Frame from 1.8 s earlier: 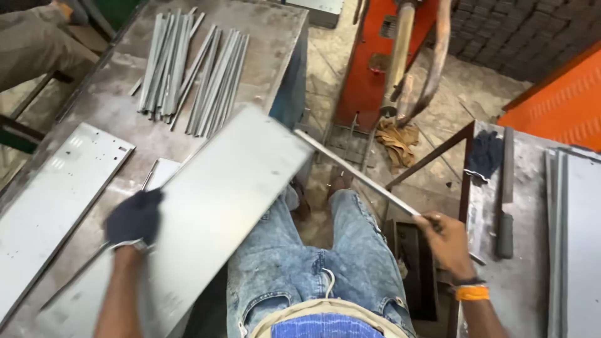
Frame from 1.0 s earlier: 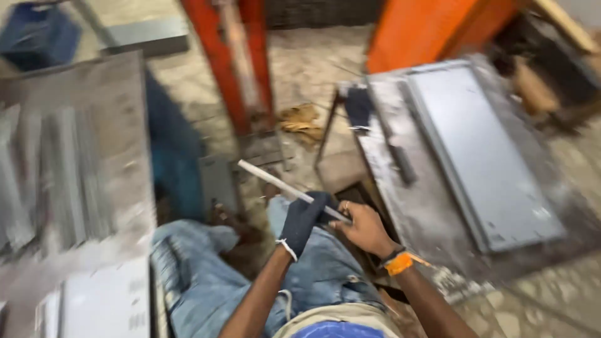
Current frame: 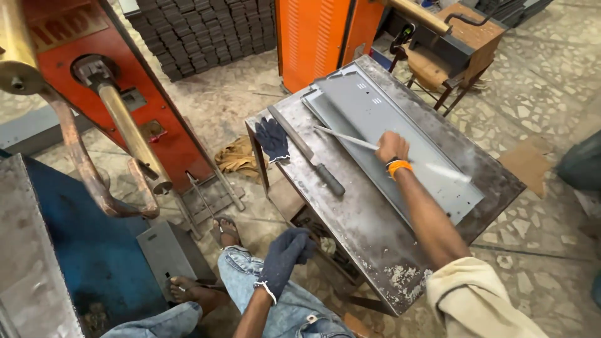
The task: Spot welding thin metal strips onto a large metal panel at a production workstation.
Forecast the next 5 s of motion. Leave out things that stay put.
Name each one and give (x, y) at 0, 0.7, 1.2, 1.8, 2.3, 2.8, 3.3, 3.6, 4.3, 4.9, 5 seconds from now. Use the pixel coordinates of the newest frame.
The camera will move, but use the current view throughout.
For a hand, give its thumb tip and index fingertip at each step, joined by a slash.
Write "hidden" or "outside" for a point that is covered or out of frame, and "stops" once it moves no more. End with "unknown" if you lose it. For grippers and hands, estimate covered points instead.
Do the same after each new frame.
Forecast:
long narrow metal bar: (390, 152) (415, 90) (374, 84) (194, 157) (134, 158) (142, 149) (140, 153) (143, 154) (133, 162) (123, 173) (112, 179)
gray vented metal panel: (399, 146) (311, 136) (237, 212) (135, 240) (169, 209) (190, 200) (187, 206) (187, 207) (178, 216) (170, 233) (170, 233)
thin metal strip: hidden hidden hidden hidden hidden outside outside outside outside (111, 196) (119, 187)
left hand: (302, 235)/(308, 233) (292, 186)/(293, 179) (159, 336)/(166, 316) (154, 291)/(148, 261) (138, 312)/(132, 302) outside outside outside outside outside outside
right hand: (380, 151)/(384, 144) (389, 142)/(396, 155) (405, 127)/(402, 139) (191, 167)/(197, 157) (143, 154)/(145, 147) (152, 148)/(160, 142) (145, 152)/(153, 145) (148, 152)/(157, 146) (140, 153)/(147, 149) (132, 160)/(142, 155) (134, 167)/(139, 158)

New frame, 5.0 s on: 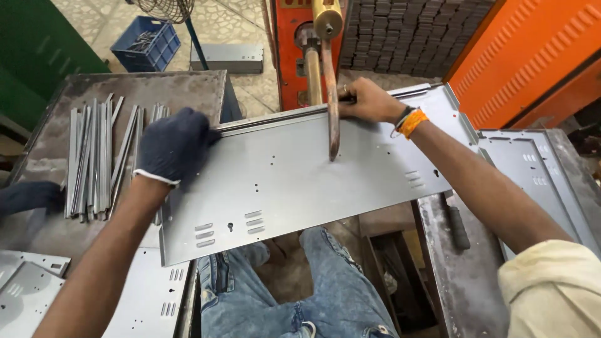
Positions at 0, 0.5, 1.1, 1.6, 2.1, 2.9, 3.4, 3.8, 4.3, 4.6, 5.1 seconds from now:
long narrow metal bar: (324, 111) (320, 109) (319, 109) (336, 111) (333, 120) (340, 157) (384, 152) (388, 168) (419, 151) (430, 151) (406, 150)
gray vented metal panel: (319, 173) (320, 164) (320, 163) (321, 167) (317, 181) (334, 223) (367, 213) (377, 233) (421, 216) (432, 215) (408, 217)
thin metal strip: (315, 119) (319, 116) (315, 115) (326, 115) (327, 123) (336, 161) (375, 155) (381, 171) (415, 155) (426, 155) (402, 154)
left hand: (217, 134)/(200, 133) (192, 125)/(194, 114) (186, 112)/(194, 99) (208, 122)/(210, 116) (207, 133)/(213, 125) (214, 170)/(213, 163) (254, 152)/(260, 144) (260, 171)/(259, 168) (297, 136)/(290, 142) (297, 124)/(307, 146) (300, 153)/(278, 158)
right hand: (335, 110)/(339, 106) (341, 109)/(342, 105) (333, 114)/(341, 110) (339, 113)/(341, 106) (344, 120)/(358, 124) (357, 162)/(363, 153) (383, 153)/(388, 147) (383, 168)/(395, 167) (420, 150)/(431, 148) (435, 144)/(451, 155) (407, 150)/(412, 142)

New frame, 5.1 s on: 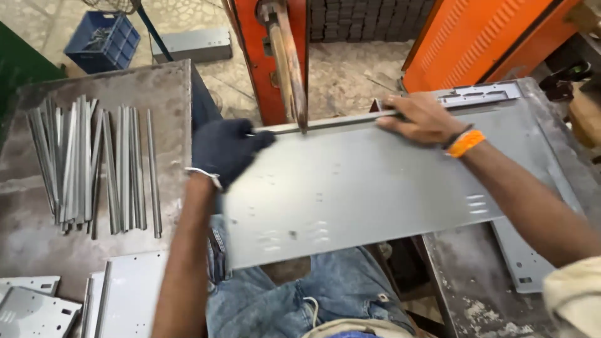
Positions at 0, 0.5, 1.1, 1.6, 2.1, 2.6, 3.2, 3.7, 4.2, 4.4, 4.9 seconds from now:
long narrow metal bar: (380, 117) (316, 123) (269, 136) (263, 141) (230, 144) (199, 155) (213, 176) (247, 208) (265, 209) (345, 189) (319, 201)
gray vented metal panel: (390, 183) (302, 185) (263, 202) (260, 209) (230, 208) (194, 222) (213, 236) (236, 258) (231, 261) (219, 267) (140, 325)
thin metal strip: (377, 122) (309, 128) (264, 140) (259, 146) (227, 148) (194, 160) (208, 181) (229, 215) (225, 215) (211, 216) hidden
left hand: (275, 135)/(254, 143) (195, 140)/(178, 141) (292, 138)/(265, 143) (289, 141)/(261, 149) (263, 144)/(234, 149) (225, 156)/(196, 163) (241, 181)/(208, 185) (269, 215)/(247, 209) (241, 208)/(245, 205) (232, 215)/(225, 208) (88, 301)/(88, 309)
right hand: (382, 118)/(386, 109) (355, 122)/(375, 123) (319, 136)/(335, 131) (316, 142)/(332, 136) (340, 128)/(340, 118) (350, 134)/(343, 128) (343, 146)/(341, 137) (316, 192)/(313, 187) (320, 210)/(327, 191) (397, 189)/(405, 177) (353, 210)/(361, 204)

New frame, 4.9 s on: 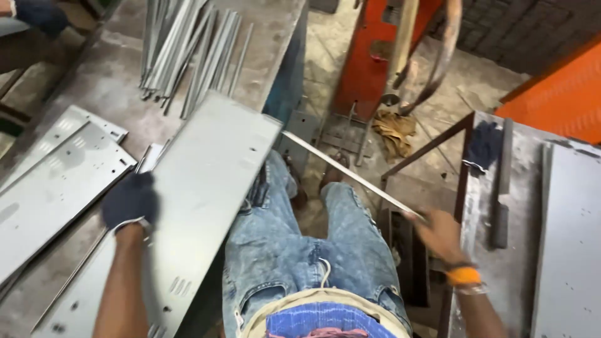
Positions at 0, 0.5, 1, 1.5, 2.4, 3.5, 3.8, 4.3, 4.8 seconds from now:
long narrow metal bar: (376, 190) (252, 144) (402, 187) (534, 233) (589, 213) (410, 175) (417, 171) outside outside
gray vented metal panel: (193, 216) (166, 181) stops
gray vented metal panel: (571, 244) (571, 244) (571, 244) (571, 244) outside (404, 111) (412, 111) (393, 136) (387, 113)
left hand: (148, 175)/(143, 182) (135, 172)/(131, 162) (395, 181)/(400, 179) (476, 212)/(476, 213) (522, 180)/(536, 197) (349, 129)/(365, 127) (340, 105)/(349, 117) (376, 103)/(372, 97) (347, 38)/(325, 47)
right hand: (406, 214)/(415, 213) (297, 167)/(305, 164) (397, 202)/(410, 199) (532, 229)/(537, 233) outside (408, 171)/(416, 163) (423, 173)/(435, 156) outside outside

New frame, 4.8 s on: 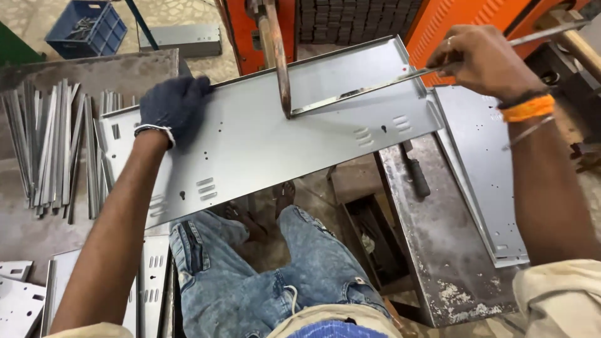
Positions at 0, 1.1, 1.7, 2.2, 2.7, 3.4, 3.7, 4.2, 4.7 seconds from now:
long narrow metal bar: (441, 68) (286, 78) (294, 77) (301, 75) (302, 77) (292, 80) (279, 80) (286, 86) (275, 83)
gray vented metal panel: (277, 131) (274, 136) (280, 134) (286, 134) (283, 135) (282, 136) (278, 139) (285, 145) (279, 142)
thin metal strip: (173, 168) (173, 168) (173, 168) (173, 168) (139, 158) (98, 99) (154, 137) (277, 96) (273, 91)
left hand: (208, 85)/(196, 98) (194, 102)/(192, 87) (58, 81)/(68, 81) (145, 205)/(135, 206) (147, 202)/(134, 207) (42, 212)/(49, 204) (18, 183)/(21, 180) (185, 112)/(175, 109) (144, 116)/(147, 110)
right hand: (445, 70)/(438, 64) (292, 74)/(310, 74) (312, 82)/(306, 72) (318, 84)/(308, 71) (317, 84)/(311, 73) (308, 79)/(306, 78) (295, 77)/(291, 73) (296, 85)/(293, 81) (300, 83)/(303, 80)

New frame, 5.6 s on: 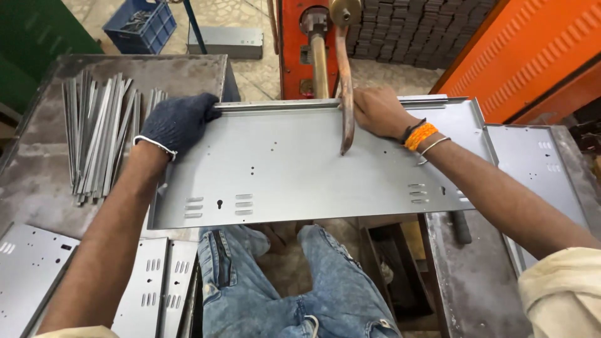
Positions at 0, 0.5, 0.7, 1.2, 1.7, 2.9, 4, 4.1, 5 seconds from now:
long narrow metal bar: (338, 103) (340, 128) (350, 135) (356, 142) (410, 139) (457, 150) (299, 139) (299, 139) (233, 143)
gray vented metal panel: (324, 161) (331, 194) (334, 200) (344, 211) (397, 205) (454, 216) (282, 204) (282, 205) (220, 210)
thin metal strip: (331, 109) (339, 139) (349, 149) (356, 155) (411, 148) (457, 156) (311, 149) (310, 149) (242, 153)
left hand: (213, 113)/(213, 105) (212, 140)/(207, 134) (215, 149)/(213, 143) (220, 155)/(218, 145) (275, 147)/(273, 143) (316, 119)/(326, 139) (310, 150)/(297, 139) (322, 147)/(306, 142) (269, 145)/(250, 145)
right hand: (353, 105)/(361, 107) (350, 132)/(368, 135) (356, 137)/(375, 139) (360, 146)/(378, 154) (405, 141)/(418, 140) (459, 148)/(485, 159) (361, 144)/(373, 146) (360, 145)/(371, 143) (371, 140)/(365, 131)

